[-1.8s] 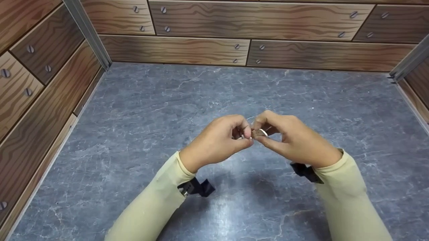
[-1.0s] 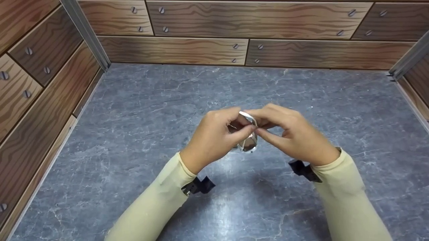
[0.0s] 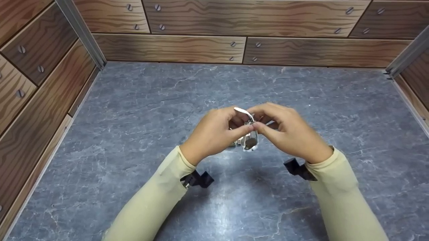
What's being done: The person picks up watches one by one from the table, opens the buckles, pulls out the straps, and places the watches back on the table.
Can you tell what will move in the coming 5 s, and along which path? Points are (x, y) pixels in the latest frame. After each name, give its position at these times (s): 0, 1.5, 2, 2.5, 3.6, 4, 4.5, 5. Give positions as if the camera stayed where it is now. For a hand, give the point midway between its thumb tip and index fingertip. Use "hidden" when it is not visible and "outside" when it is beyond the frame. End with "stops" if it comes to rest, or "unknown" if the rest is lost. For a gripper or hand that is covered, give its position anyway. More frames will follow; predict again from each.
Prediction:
white wristwatch: (250, 135) (255, 127) (260, 129) (257, 133) (196, 145) (195, 140) (201, 129) (201, 129)
left hand: (259, 127) (238, 107) (239, 109) (241, 115) (195, 132) (192, 130) (224, 121) (233, 127)
right hand: (253, 125) (269, 113) (269, 112) (264, 118) (206, 132) (234, 123) (264, 120) (267, 120)

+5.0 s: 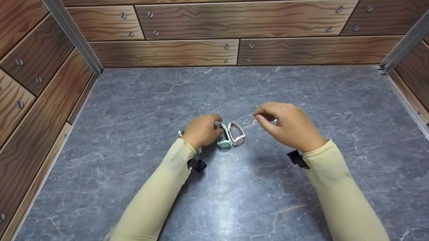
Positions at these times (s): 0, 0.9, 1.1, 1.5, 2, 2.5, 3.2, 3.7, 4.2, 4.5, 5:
mint green wristwatch: (224, 137) (224, 138) (225, 138) (232, 140) (249, 137) (240, 147) (243, 142) (243, 145) (239, 150) (236, 149) (245, 142)
left hand: (228, 129) (227, 131) (227, 131) (238, 133) (248, 132) (252, 141) stops
right hand: (260, 121) (260, 122) (260, 122) (261, 121) (260, 125) (254, 144) (253, 141) (251, 137) (254, 146) (252, 145) (251, 142)

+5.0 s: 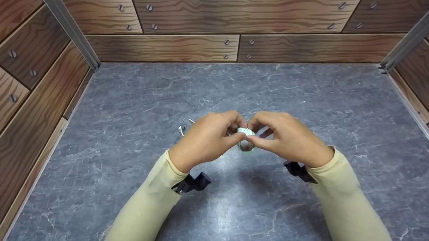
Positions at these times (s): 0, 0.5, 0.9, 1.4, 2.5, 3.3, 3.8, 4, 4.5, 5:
mint green wristwatch: (246, 139) (242, 142) (248, 140) (250, 143) (252, 141) (250, 140) (251, 131) (252, 132) (249, 136) (247, 140)
left hand: (251, 136) (252, 134) (253, 133) (252, 133) (253, 132) (253, 136) (255, 128) stops
right hand: (251, 139) (251, 140) (254, 140) (256, 141) (259, 138) (254, 141) (257, 137) (258, 137) (256, 131) (258, 133)

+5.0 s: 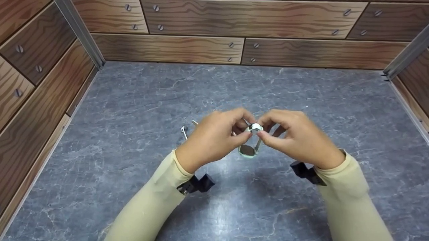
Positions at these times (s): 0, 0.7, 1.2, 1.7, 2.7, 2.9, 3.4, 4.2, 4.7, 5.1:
mint green wristwatch: (250, 142) (251, 141) (252, 141) (255, 138) (259, 137) (258, 140) (255, 146) stops
left hand: (259, 133) (258, 133) (259, 134) (261, 133) (259, 131) (259, 133) (254, 141) (257, 130) (256, 138) (255, 136)
right hand: (261, 136) (259, 137) (261, 139) (262, 139) (261, 135) (259, 136) (255, 145) (257, 133) (255, 142) (255, 139)

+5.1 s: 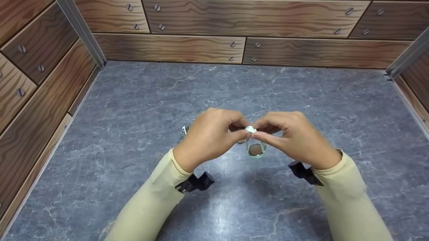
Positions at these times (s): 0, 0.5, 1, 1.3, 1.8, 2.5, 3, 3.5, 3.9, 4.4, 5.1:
mint green wristwatch: (255, 143) (257, 134) (254, 140) (253, 141) (246, 136) (245, 140) (241, 138) (243, 131) (246, 132) (245, 145) (249, 133)
left hand: (256, 136) (260, 125) (257, 134) (257, 135) (253, 130) (250, 134) (250, 129) (255, 117) (258, 121) (254, 135) (257, 115)
right hand: (256, 139) (260, 128) (256, 139) (255, 140) (251, 134) (249, 136) (251, 134) (256, 124) (256, 128) (250, 139) (260, 123)

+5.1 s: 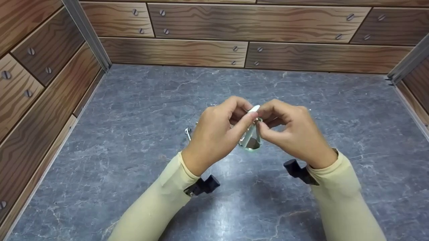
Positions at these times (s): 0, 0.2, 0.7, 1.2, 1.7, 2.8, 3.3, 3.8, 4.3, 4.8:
mint green wristwatch: (251, 135) (251, 136) (262, 139) (265, 145) (265, 137) (254, 134) (258, 136) (259, 136) (253, 134) (255, 133)
left hand: (259, 117) (257, 114) (258, 112) (254, 115) (266, 124) (261, 122) (263, 126) (264, 123) (259, 116) (264, 117)

